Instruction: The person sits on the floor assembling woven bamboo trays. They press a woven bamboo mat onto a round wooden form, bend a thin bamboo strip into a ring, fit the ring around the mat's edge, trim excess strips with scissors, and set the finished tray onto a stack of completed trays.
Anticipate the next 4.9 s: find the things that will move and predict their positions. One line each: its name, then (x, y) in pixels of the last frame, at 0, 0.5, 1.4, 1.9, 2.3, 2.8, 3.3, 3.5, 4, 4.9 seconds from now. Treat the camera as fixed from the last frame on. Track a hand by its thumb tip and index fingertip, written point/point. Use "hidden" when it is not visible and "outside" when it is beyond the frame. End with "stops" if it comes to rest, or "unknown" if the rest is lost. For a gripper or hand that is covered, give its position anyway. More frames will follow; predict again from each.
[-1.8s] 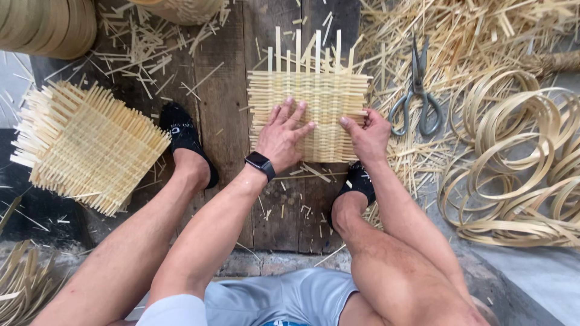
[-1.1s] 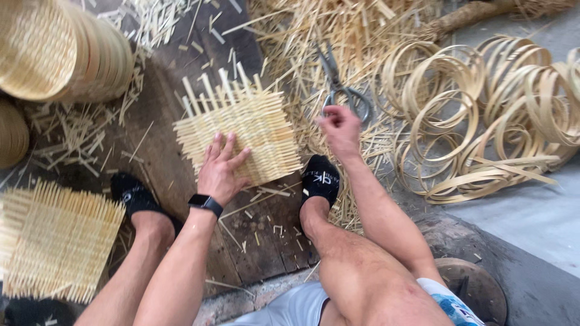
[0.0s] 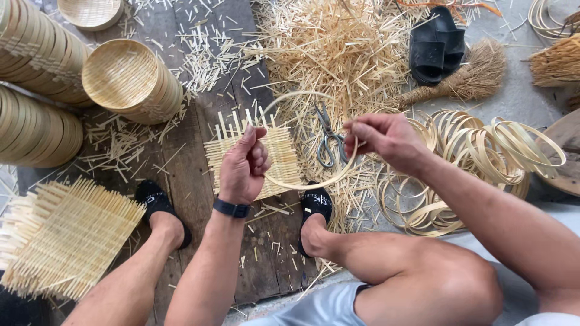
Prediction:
woven bamboo mat: (256, 161) (256, 161) (256, 161) (256, 161) (256, 161) (256, 161) (256, 161) (256, 161) (259, 158) (255, 175)
thin bamboo ring: (308, 140) (282, 167) (268, 168) (259, 163) (258, 168) (254, 168) (256, 167) (256, 168) (260, 167) (256, 177)
left hand: (250, 131)/(265, 136) (232, 143)/(230, 163) (217, 155)/(226, 173) (221, 165)/(218, 160) (224, 170)/(220, 166) (222, 171)/(217, 168) (223, 170)/(218, 168) (223, 171)/(217, 169) (252, 137)/(252, 137) (248, 149)/(247, 151)
right hand: (358, 130)/(345, 134) (307, 120)/(319, 140) (305, 131)/(311, 151) (290, 152)/(291, 146) (287, 158)/(287, 153) (283, 159)/(283, 153) (285, 159)/(286, 153) (284, 160)/(287, 155) (247, 199)/(241, 169) (254, 142)/(251, 143)

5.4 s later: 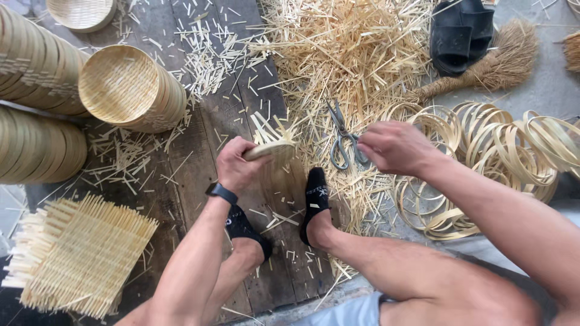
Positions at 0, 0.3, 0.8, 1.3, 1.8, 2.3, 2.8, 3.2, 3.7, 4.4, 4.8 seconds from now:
woven bamboo mat: (270, 152) (266, 147) (266, 152) (266, 145) (268, 143) (273, 145) (270, 148) (261, 148) stops
thin bamboo ring: (270, 149) (266, 174) (267, 177) (268, 171) (271, 169) (278, 173) (275, 175) (273, 171) stops
round wooden form: (276, 168) (265, 173) (268, 175) (270, 171) (272, 169) (279, 172) (278, 174) (275, 171) stops
metal scissors: (343, 136) (343, 136) (341, 142) (342, 176) (325, 189) (321, 169) (320, 161) (318, 159) (317, 154) (314, 155) (313, 157)
left hand: (269, 159)/(256, 152) (272, 209)/(273, 199) (282, 181)/(267, 154) (286, 185)/(270, 150) (290, 185)/(271, 152) (295, 187)/(285, 154) (284, 195)/(291, 162) (292, 188)/(277, 153) (284, 193)/(280, 154) (290, 189)/(276, 155) (286, 195)/(286, 164)
right hand: (361, 149)/(364, 147) (344, 159)/(347, 145) (339, 164)/(351, 153) (337, 188)/(349, 182) (312, 184)/(314, 193) (324, 180)/(338, 168) (333, 163)/(340, 162) (332, 162)/(337, 158) (328, 162)/(337, 153) (325, 163)/(335, 154) (324, 168)/(335, 156)

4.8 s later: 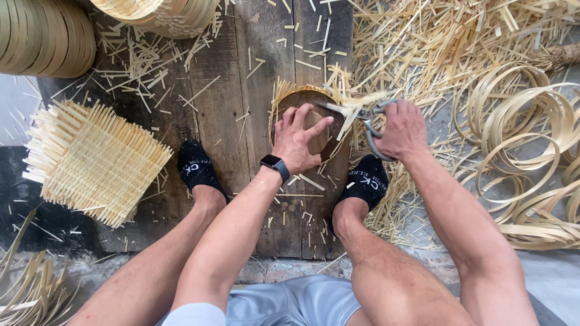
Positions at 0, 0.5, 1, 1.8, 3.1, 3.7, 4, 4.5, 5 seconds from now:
woven bamboo mat: (297, 89) (299, 93) (303, 93) (306, 95) (325, 109) (319, 100) (307, 134) (323, 123) (289, 115)
thin bamboo ring: (308, 125) (310, 126) (309, 128) (308, 131) (316, 147) (311, 138) (307, 134) (326, 126) (289, 115)
round wooden form: (309, 126) (312, 127) (310, 128) (310, 131) (316, 145) (310, 135) (310, 132) (335, 130) (376, 133)
metal scissors: (364, 114) (361, 111) (365, 113) (369, 111) (409, 104) stops
left hand: (319, 157)/(329, 121) (326, 152)/(324, 106) (322, 153)/(321, 108) (311, 158)/(330, 117) (288, 134)/(282, 129) (291, 153)/(296, 155) (289, 149)/(288, 144) (313, 123)/(310, 110) (248, 86)/(255, 99)
right hand: (375, 130)/(393, 119) (380, 125)/(395, 116) (386, 118)/(395, 117) (386, 119)/(397, 120) (347, 142)/(349, 143) (340, 148)/(341, 152) (346, 139)/(358, 135) (323, 150)/(351, 118) (405, 147)/(380, 135)

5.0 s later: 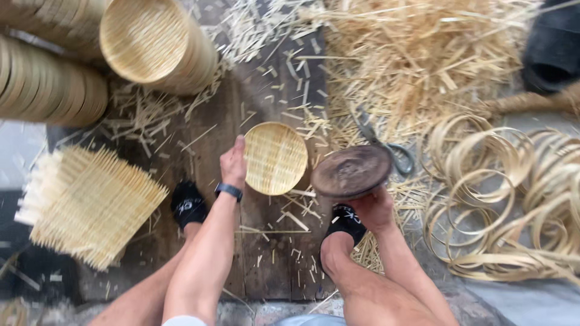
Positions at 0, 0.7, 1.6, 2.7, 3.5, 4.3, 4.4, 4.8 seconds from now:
woven bamboo mat: (275, 158) (229, 64) (145, 34) stops
thin bamboo ring: (275, 158) (229, 64) (145, 34) stops
round wooden form: (352, 172) (305, 171) (290, 180) (284, 166) hidden hidden hidden hidden
woven bamboo mat: (98, 206) (98, 206) (98, 206) (98, 196) (279, 171) (287, 168) (287, 169) (279, 179)
left hand: (239, 133)/(244, 145) (230, 118)/(241, 101) (172, 83)/(166, 66) (112, 188)/(107, 179) (293, 212)/(293, 189) (251, 170)/(244, 162) (247, 173)/(240, 165) (240, 177)/(231, 169)
right hand: (377, 183)/(355, 174) (324, 182)/(320, 176) (312, 195)/(308, 195) (370, 173)/(373, 177) (313, 175)/(319, 172) (317, 171)/(323, 167) (314, 174)/(320, 172) (306, 177)/(313, 174)

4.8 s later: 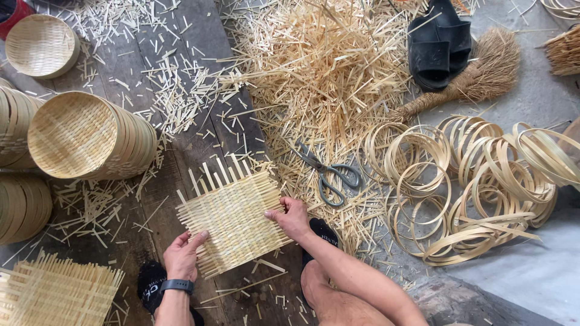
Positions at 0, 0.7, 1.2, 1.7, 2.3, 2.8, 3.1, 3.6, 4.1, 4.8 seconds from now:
thin bamboo ring: hidden (429, 193) (336, 184) (267, 261) (279, 274) (293, 284) (252, 240) (240, 243) (247, 225) (237, 206)
left hand: (204, 234)/(194, 229) (162, 245)/(152, 243) (221, 214)/(223, 193) (206, 234)/(224, 236) (226, 232)/(234, 251) (217, 220)/(233, 257) (175, 222)/(207, 223) (182, 219)/(182, 244) (195, 203)/(202, 220) (190, 209)/(191, 206)
right hand: (266, 214)/(272, 209) (401, 196)/(403, 195) (400, 197)/(388, 200) (266, 213)/(264, 218) (244, 243)/(245, 231) (239, 252)/(245, 246) (257, 195)/(260, 183) (277, 185)/(278, 212) (279, 177)/(283, 199) (271, 191)/(273, 182)

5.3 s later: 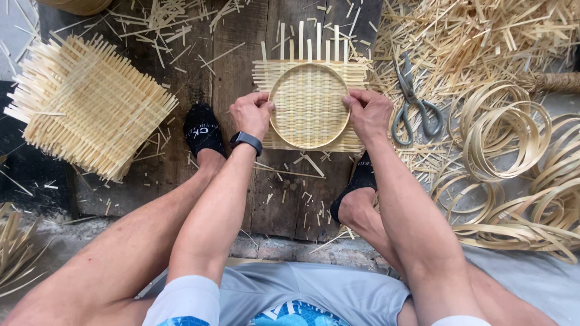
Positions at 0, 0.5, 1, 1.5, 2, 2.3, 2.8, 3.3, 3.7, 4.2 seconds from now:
round wooden form: hidden hidden hidden hidden hidden hidden hidden hidden (315, 98) (317, 115)
metal scissors: (411, 100) (411, 100) (411, 100) (411, 100) (411, 100) (411, 100) (411, 100) (411, 100) (411, 100) (404, 112)
woven bamboo mat: (309, 106) (309, 106) (309, 106) (309, 106) (320, 106) (321, 108) (310, 122) (308, 119) (334, 91) (334, 82)
thin bamboo ring: (309, 106) (307, 106) (308, 113) (307, 117) (313, 118) (312, 119) (307, 124) (305, 118) (317, 100) (314, 116)
left hand: (271, 102)/(269, 91) (273, 97)/(268, 85) (272, 105)/(267, 94) (269, 110)/(265, 102) (310, 78)/(310, 75) (309, 79)/(311, 74) (308, 74)/(308, 78) (320, 100)/(307, 85) (310, 126)/(318, 114) (321, 138)/(320, 88)
right hand: (346, 98)/(349, 91) (343, 101)/(348, 99) (342, 104)/(350, 98) (338, 114)/(346, 109) (279, 157)/(284, 119) (282, 146)/(282, 118) (322, 75)/(329, 81) (340, 78)/(351, 79) (453, 137)/(459, 142) (398, 140)/(420, 128)

